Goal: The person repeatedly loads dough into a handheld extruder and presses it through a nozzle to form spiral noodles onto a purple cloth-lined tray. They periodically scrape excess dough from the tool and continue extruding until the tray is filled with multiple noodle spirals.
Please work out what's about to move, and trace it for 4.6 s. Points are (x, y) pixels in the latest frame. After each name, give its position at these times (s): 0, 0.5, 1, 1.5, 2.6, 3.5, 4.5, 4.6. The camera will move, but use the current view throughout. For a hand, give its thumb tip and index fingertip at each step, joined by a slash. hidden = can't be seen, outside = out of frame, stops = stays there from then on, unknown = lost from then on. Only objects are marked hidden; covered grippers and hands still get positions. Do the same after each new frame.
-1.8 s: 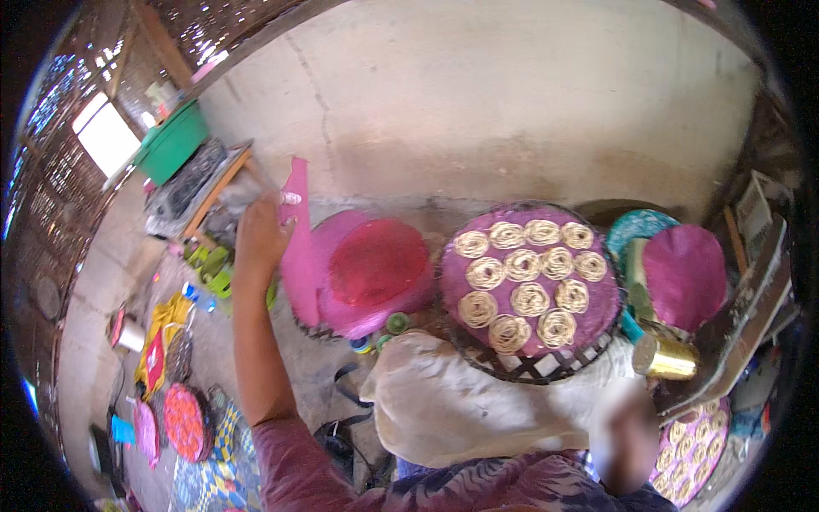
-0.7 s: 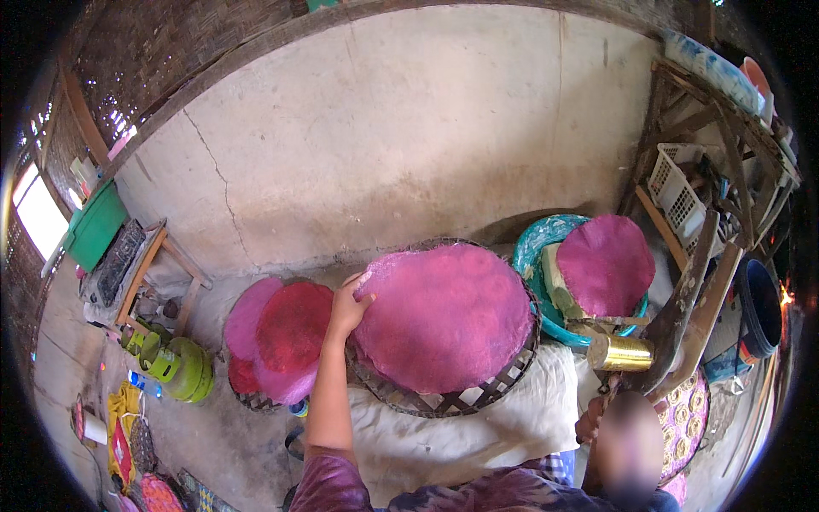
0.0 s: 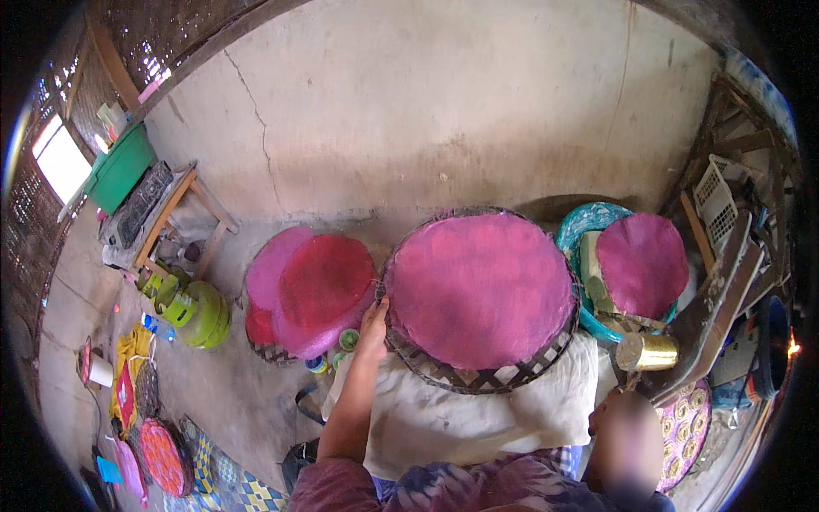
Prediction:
brass extruder barrel with dark handles: (681, 351) (661, 352) (479, 423) (414, 314) (421, 314) (445, 292) (399, 284) (403, 282)
pale wooden extruder plunger: (720, 325) (697, 332) (513, 370) (417, 275) (430, 284) (465, 266) (400, 253) (404, 251)
left hand: (384, 299)/(393, 294) (494, 418)/(499, 405) (391, 308)/(470, 267) (305, 252)/(338, 234) (317, 249)/(367, 233) (403, 330)/(402, 317) (294, 220)/(311, 223) (295, 220)/(312, 223)
right hand: (643, 396)/(609, 387) (664, 386)/(622, 368) (575, 394)/(495, 446) (458, 278)/(462, 321) (483, 305)/(488, 333) (509, 304)/(498, 321) (435, 252)/(459, 290) (438, 252)/(462, 288)

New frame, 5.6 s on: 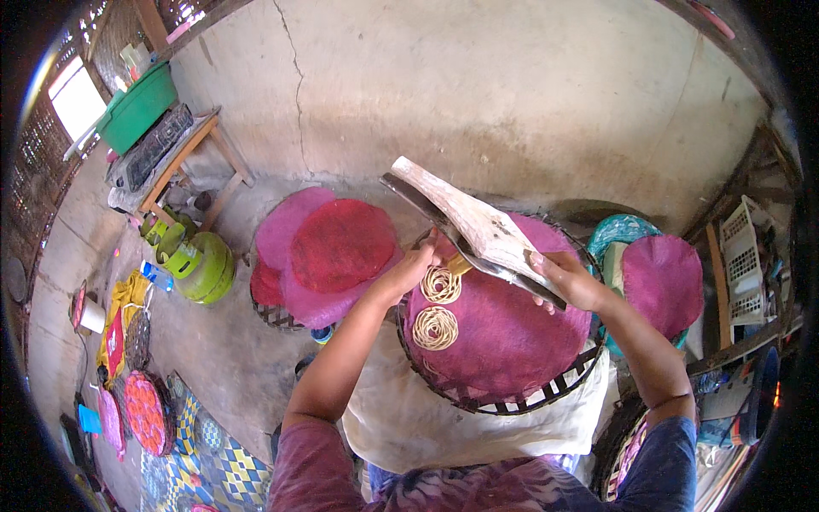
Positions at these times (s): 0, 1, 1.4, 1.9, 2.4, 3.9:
brass extruder barrel with dark handles: (468, 257) (465, 222) (463, 219) (477, 222) (481, 222) (506, 200)
pale wooden extruder plunger: (482, 228) (476, 193) (467, 188) (477, 196) (491, 196) (508, 174)
left hand: (429, 234)/(443, 265) (352, 133)/(381, 139) (356, 145)/(377, 147) (368, 149)/(389, 158) (451, 215)/(465, 219) (406, 126)/(423, 135)
right hand: (533, 254)/(522, 278) (524, 203)/(521, 249) (506, 189)/(524, 243) (517, 198)/(534, 245) (532, 212)/(531, 247) (538, 171)/(552, 218)

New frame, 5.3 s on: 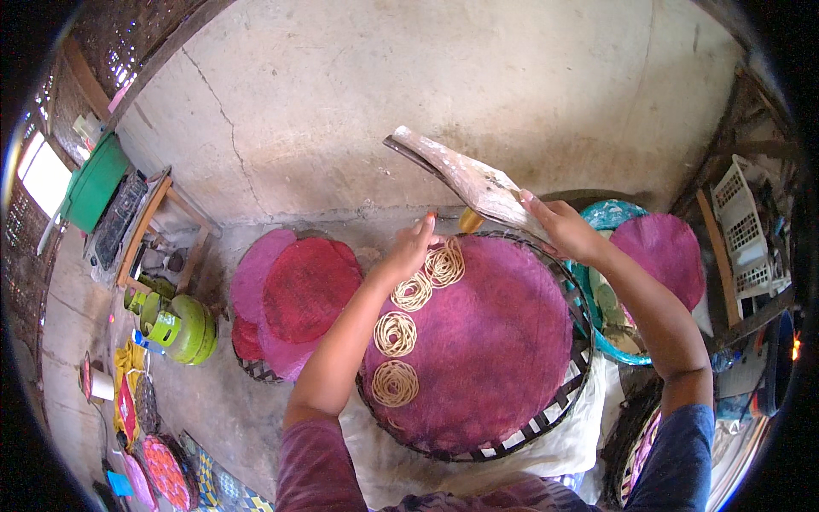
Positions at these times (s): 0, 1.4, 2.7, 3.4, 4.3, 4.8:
brass extruder barrel with dark handles: (471, 215) (401, 404) (405, 398) (518, 461) (180, 278) (186, 313)
pale wooden extruder plunger: (481, 187) (367, 436) (369, 426) (410, 504) (320, 293) (263, 364)
dough scraping knife: (652, 333) (652, 333) (652, 333) (652, 333) (652, 333) (629, 289)
left hand: (430, 217)/(435, 222) (382, 432)/(376, 421) (392, 428)/(387, 417) (460, 464)/(474, 435) (165, 268)/(188, 228) (216, 328)/(191, 312)
right hand: (524, 194)/(527, 236) (451, 278)/(452, 269) (422, 372)/(421, 350) outside (600, 297)/(607, 289) (633, 312)/(635, 303)

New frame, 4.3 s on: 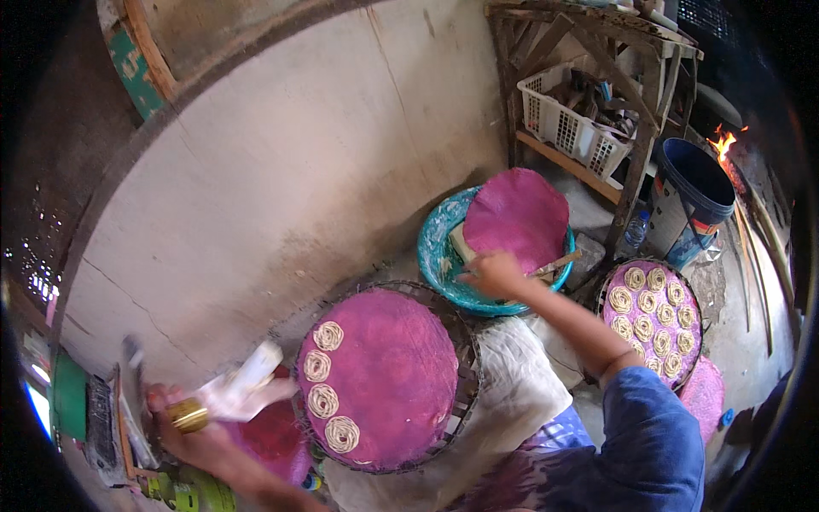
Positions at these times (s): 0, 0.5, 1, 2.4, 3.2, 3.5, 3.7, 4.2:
brass extruder barrel with dark handles: (160, 412) (183, 454) (201, 478) (276, 424) (306, 433) (290, 428) (318, 435) (270, 428)
pale wooden extruder plunger: (241, 390) (254, 469) (242, 475) (253, 507) (255, 497) (256, 503) (265, 496) (278, 500)
dough scraping knife: (550, 266) (498, 255) (494, 280) (316, 419) (314, 450) (312, 435) (330, 444) (322, 441)
left hand: (149, 408)/(151, 381) (208, 456)/(186, 453) (222, 465)/(195, 460) (294, 419)/(270, 409) (319, 433)/(298, 430) (299, 426)/(278, 416) (327, 437)/(308, 436) (287, 418)/(269, 413)
right hand: (464, 281)/(471, 270) (515, 267)/(513, 259) (505, 290)/(505, 285) (401, 394)/(366, 382) (366, 434)/(343, 423) (392, 409)/(364, 398) (383, 434)/(354, 425) (380, 453)/(333, 436)

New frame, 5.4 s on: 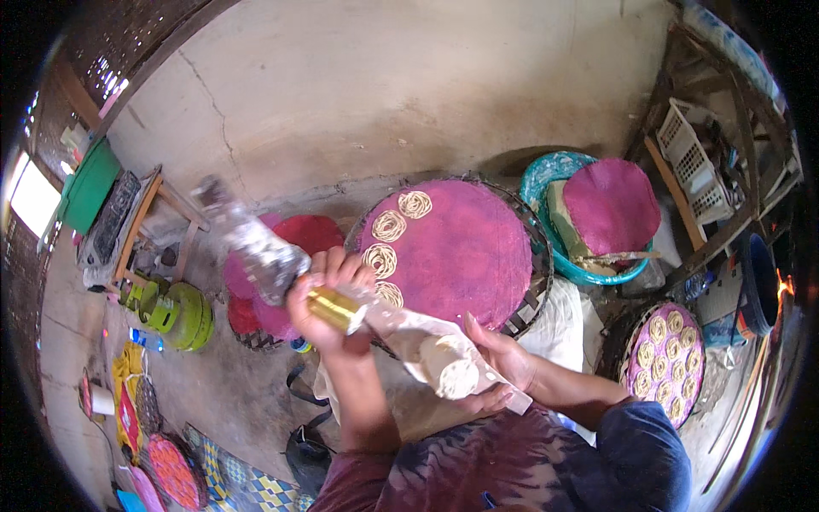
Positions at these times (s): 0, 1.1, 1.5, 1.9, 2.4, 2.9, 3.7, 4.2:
brass extruder barrel with dark handles: (294, 282) (386, 347) (439, 370) (447, 365) (438, 286) (421, 292) (431, 291) (396, 293)
pale wooden extruder plunger: (445, 358) (503, 261) (459, 318) (513, 280) (457, 238) (433, 246) (448, 267) (410, 262)
left hand: (304, 284)/(317, 284) (412, 355)/(391, 323) (462, 380)/(458, 348) (444, 393)/(424, 283) (339, 209)/(376, 181) (297, 223)/(327, 202) (313, 227)/(329, 224) (263, 233)/(276, 228)
right hand: (472, 310)/(430, 373) (524, 301)/(512, 286) (491, 378)/(493, 288) (568, 341)/(506, 369) (502, 242)/(491, 303) (489, 259)/(497, 292) (492, 239)/(462, 280) (460, 263)/(444, 280)

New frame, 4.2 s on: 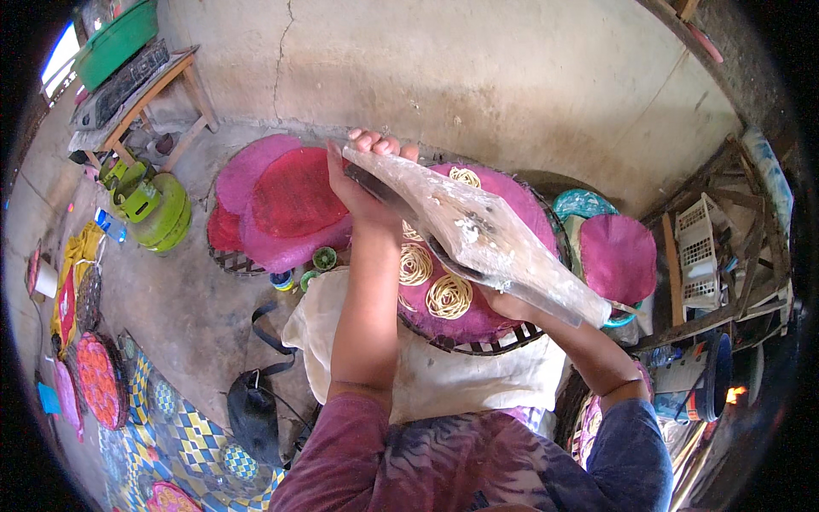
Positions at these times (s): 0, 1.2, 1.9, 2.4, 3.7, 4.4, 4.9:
brass extruder barrel with dark handles: (450, 260) (533, 289) (515, 271) (549, 261) (557, 269) (517, 241) (517, 229)
pale wooden extruder plunger: (477, 234) (553, 262) (533, 247) (576, 241) (575, 252) (535, 222) (533, 207)
left hand: (324, 141)/(346, 141) (444, 162)/(474, 173) (419, 158)/(431, 168) (476, 136)/(512, 154) (488, 159)/(499, 174) (437, 134)/(465, 145) (430, 128)/(455, 135)
right hand: (503, 254)/(473, 265) (598, 276)/(578, 320) (548, 274)/(512, 286) (609, 260)/(579, 295) (597, 256)/(557, 268) (571, 236)/(557, 274) (574, 219)/(572, 260)

